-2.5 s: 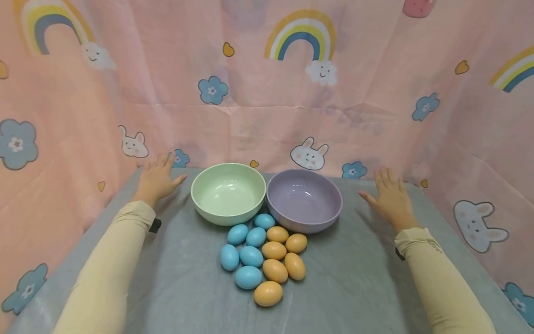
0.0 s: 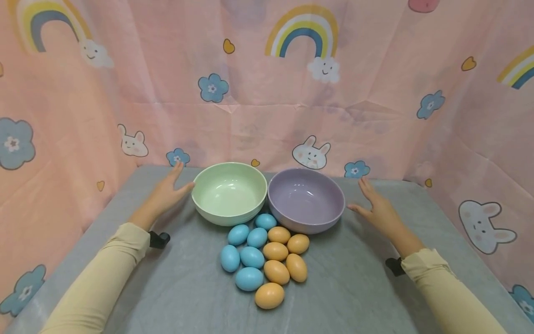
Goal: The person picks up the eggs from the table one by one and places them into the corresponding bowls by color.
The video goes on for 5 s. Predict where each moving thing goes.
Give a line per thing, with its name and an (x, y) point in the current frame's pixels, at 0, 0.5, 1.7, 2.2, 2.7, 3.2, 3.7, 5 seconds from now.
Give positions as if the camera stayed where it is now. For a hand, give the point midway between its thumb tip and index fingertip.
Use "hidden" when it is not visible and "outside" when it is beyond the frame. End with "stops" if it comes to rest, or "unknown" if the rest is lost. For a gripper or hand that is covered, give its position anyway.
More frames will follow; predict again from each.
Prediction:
right hand: (360, 192) (357, 198) (353, 208) (346, 215) (336, 225) (330, 233) (322, 243) (310, 260)

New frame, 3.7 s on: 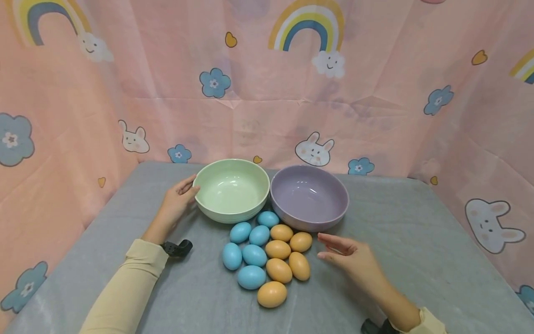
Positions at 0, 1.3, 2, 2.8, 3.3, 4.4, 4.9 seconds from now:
orange egg: (299, 266) (299, 266) (299, 266) (299, 266) (300, 267) (313, 235) (313, 203)
right hand: (325, 242) (313, 259) (310, 262) (306, 260) (306, 261) (320, 229) (322, 199)

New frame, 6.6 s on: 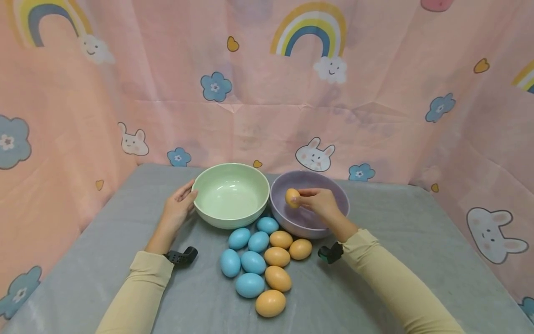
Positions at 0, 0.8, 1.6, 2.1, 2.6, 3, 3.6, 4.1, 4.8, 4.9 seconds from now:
right hand: (302, 194) (300, 197) (298, 201) (298, 203) (297, 203) (303, 197) (304, 212) (301, 234) (297, 260) (296, 263)

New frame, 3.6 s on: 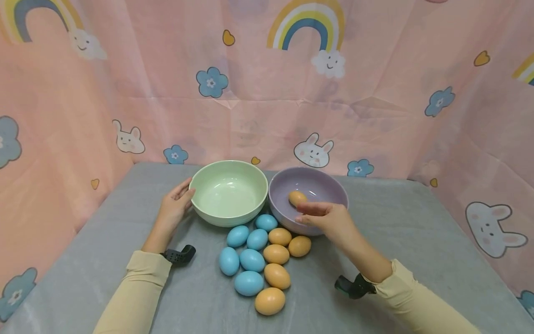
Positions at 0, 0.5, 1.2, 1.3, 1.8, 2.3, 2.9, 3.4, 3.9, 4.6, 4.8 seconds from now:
orange egg: (277, 276) (277, 276) (277, 276) (277, 276) (277, 276) (277, 276) (276, 276) (277, 275) (282, 269) (291, 255) (295, 246)
right hand: (303, 210) (300, 232) (296, 257) (295, 261) (292, 270) (288, 273) (286, 274) (287, 271) (293, 263) (301, 249) (304, 241)

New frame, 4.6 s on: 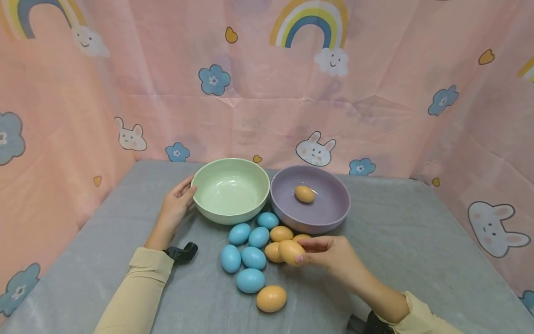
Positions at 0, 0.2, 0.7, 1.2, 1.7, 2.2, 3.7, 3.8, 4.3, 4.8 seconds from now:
orange egg: (293, 253) (296, 245) (305, 217) (309, 200) (313, 188) (318, 181) (315, 183) (314, 184) (310, 189) (308, 192)
right hand: (302, 247) (306, 239) (316, 213) (320, 197) (324, 185) (328, 178) (325, 181) (325, 181) (320, 186) (318, 188)

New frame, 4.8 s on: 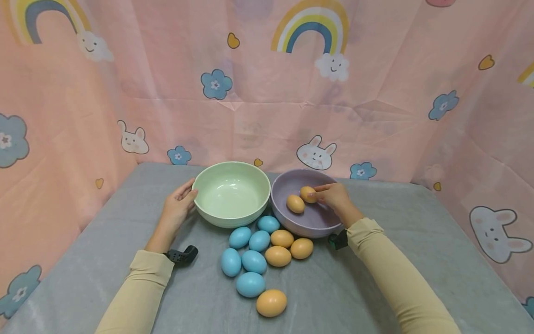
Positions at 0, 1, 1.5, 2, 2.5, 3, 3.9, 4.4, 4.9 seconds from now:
orange egg: (309, 195) (307, 196) (315, 207) stops
right hand: (319, 191) (318, 192) (321, 190) (322, 208) (325, 226) (324, 238) (319, 247) (314, 246) (311, 244)

